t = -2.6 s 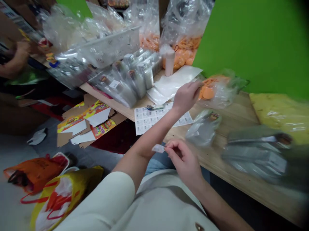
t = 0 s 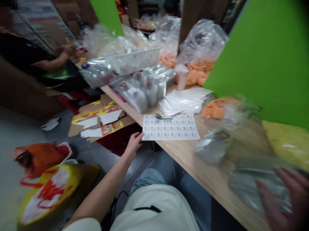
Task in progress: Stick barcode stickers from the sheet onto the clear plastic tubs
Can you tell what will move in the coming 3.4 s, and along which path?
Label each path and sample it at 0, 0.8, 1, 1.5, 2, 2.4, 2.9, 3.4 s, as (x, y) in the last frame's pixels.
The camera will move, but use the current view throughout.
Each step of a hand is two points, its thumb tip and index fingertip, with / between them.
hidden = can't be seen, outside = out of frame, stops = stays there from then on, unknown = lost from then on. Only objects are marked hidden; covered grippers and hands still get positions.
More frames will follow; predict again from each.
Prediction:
left hand: (143, 134)/(141, 133) (146, 138)/(147, 143) (146, 138)/(146, 139) (147, 135)/(147, 135) (153, 144)/(154, 146) (154, 144)/(154, 147) (155, 147)/(158, 148) unknown
right hand: (249, 179)/(264, 160) (151, 141)/(150, 137) (156, 135)/(154, 134) (158, 135)/(156, 136) (158, 146)/(156, 140) (157, 149)/(154, 143) (159, 148)/(157, 145) (151, 151)/(148, 146)

